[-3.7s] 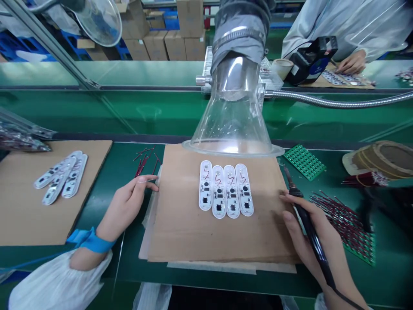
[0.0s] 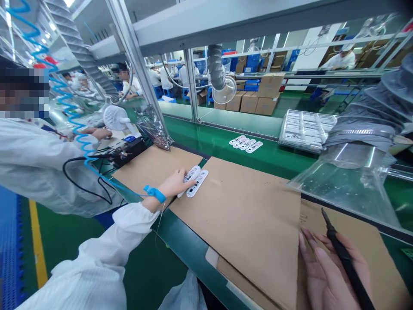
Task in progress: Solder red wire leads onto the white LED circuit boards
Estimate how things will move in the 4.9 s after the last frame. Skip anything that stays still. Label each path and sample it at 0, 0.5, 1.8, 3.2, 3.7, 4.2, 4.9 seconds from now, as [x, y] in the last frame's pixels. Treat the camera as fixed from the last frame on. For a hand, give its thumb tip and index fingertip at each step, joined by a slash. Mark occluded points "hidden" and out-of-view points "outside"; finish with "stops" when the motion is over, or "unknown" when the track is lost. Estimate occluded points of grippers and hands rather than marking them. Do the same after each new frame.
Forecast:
black soldering iron: [342, 254] [337, 254] outside [359, 297] outside outside outside
thin solder wire: hidden hidden hidden [276, 232] [274, 219] stops
set of three white LED boards: [194, 181] [205, 190] [262, 227] [292, 240] stops
brown cardboard work sheet: [243, 221] [243, 219] [306, 267] [299, 258] stops
left hand: [195, 181]/[187, 178] [198, 181]/[195, 182] [255, 240]/[249, 214] [279, 228]/[272, 235] [269, 213]/[263, 217] stops

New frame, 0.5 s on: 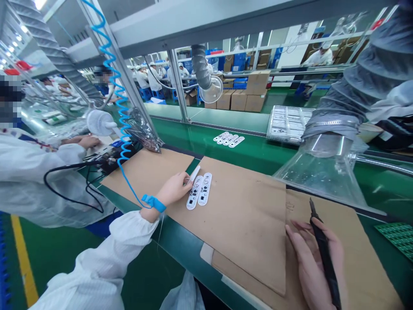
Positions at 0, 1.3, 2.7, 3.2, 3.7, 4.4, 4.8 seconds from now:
black soldering iron: [320, 237] [381, 298] [340, 273] [396, 283] [373, 287] [383, 293] [372, 288]
thin solder wire: hidden hidden [265, 222] [264, 210] stops
set of three white LED boards: [199, 189] [252, 217] [280, 229] stops
brown cardboard work sheet: [236, 214] [286, 245] stops
left hand: [191, 181]/[188, 182] [248, 232]/[241, 208] [268, 218]/[262, 225] [259, 205]/[253, 210] stops
right hand: [292, 227]/[311, 217] [347, 282]/[352, 257] [320, 253]/[320, 264] [374, 265]/[373, 270] [349, 266]/[348, 268] [361, 271]/[357, 273] [346, 268]/[345, 268]

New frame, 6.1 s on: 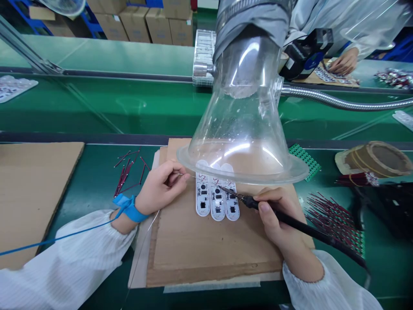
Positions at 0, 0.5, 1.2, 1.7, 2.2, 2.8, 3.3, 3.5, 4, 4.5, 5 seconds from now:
black soldering iron: [270, 209] [273, 211] [261, 215] [257, 205] [251, 207] [246, 206] [297, 233] [302, 250] [299, 256] stops
thin solder wire: [192, 176] [191, 176] [191, 177] [184, 171] [186, 174] [185, 175] [204, 194] [219, 213] stops
left hand: [186, 175]/[180, 181] [185, 175]/[181, 181] [183, 174]/[177, 181] [177, 168]/[175, 172] [180, 171]/[179, 174] [180, 172]/[180, 175] [197, 191]/[201, 196] [216, 212]/[216, 217] stops
right hand: [256, 201]/[255, 202] [263, 200]/[259, 202] [245, 205]/[248, 206] [245, 192]/[243, 195] [236, 197]/[237, 197] [230, 197]/[231, 198] [288, 221]/[280, 222] [299, 238]/[288, 239] [286, 241]/[280, 244] [282, 239]/[277, 241] [285, 241]/[278, 240]

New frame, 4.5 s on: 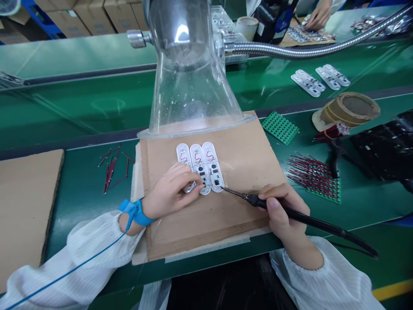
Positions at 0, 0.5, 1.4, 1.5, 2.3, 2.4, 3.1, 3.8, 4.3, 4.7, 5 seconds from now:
black soldering iron: [276, 208] [276, 207] [265, 205] [263, 205] [259, 206] [261, 207] [258, 208] [252, 208] [261, 207] [244, 202] [244, 204]
thin solder wire: [205, 185] [205, 186] [192, 183] [195, 185] [197, 188] [197, 188] [197, 189] [197, 189] [189, 179] [179, 184] [181, 186]
left hand: [202, 184]/[201, 186] [202, 184]/[201, 187] [191, 182]/[189, 185] [192, 183]/[191, 186] [195, 186]/[195, 190] [194, 186]/[195, 190] [195, 187]/[195, 191] [194, 188]/[195, 192] [181, 177]/[189, 182] [174, 183]/[171, 186] [179, 185]/[175, 187]
right hand: [264, 197]/[260, 199] [265, 197]/[260, 198] [259, 196]/[254, 198] [255, 196]/[251, 198] [251, 197]/[248, 200] [255, 197]/[250, 200] [250, 200]/[246, 200] [244, 204]/[241, 202] [256, 199]/[251, 200] [237, 192]/[233, 193] [237, 194]/[234, 197]

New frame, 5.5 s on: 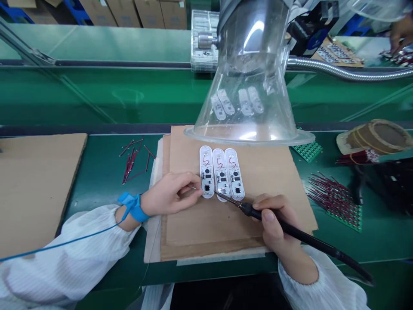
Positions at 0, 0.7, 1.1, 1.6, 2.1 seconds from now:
black soldering iron: [267, 219] [263, 218] [265, 218] [261, 217] [258, 217]
right hand: [261, 209]/[255, 211] [256, 209]/[251, 209] [258, 210]/[253, 209] [252, 210]/[249, 209] [249, 212]/[246, 210]

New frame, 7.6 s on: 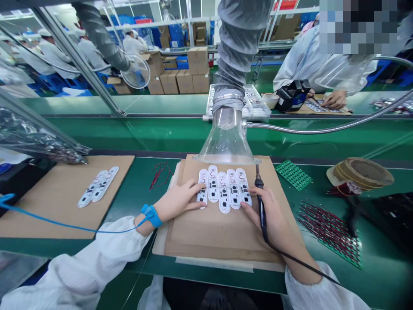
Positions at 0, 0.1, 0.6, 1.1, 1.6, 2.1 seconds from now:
black soldering iron: [261, 207] [261, 208] [246, 202] [252, 200] [258, 198] [261, 201]
thin solder wire: hidden hidden [230, 193] [187, 176] [191, 175] [193, 175]
pair of white LED boards: [208, 185] [207, 185] [208, 177] stops
left hand: [206, 203]/[204, 189] [206, 201]/[205, 188] [229, 197]/[221, 207] [185, 174]/[183, 179] stops
right hand: [244, 201]/[247, 192] [245, 201]/[247, 192] [233, 194]/[230, 201] unknown

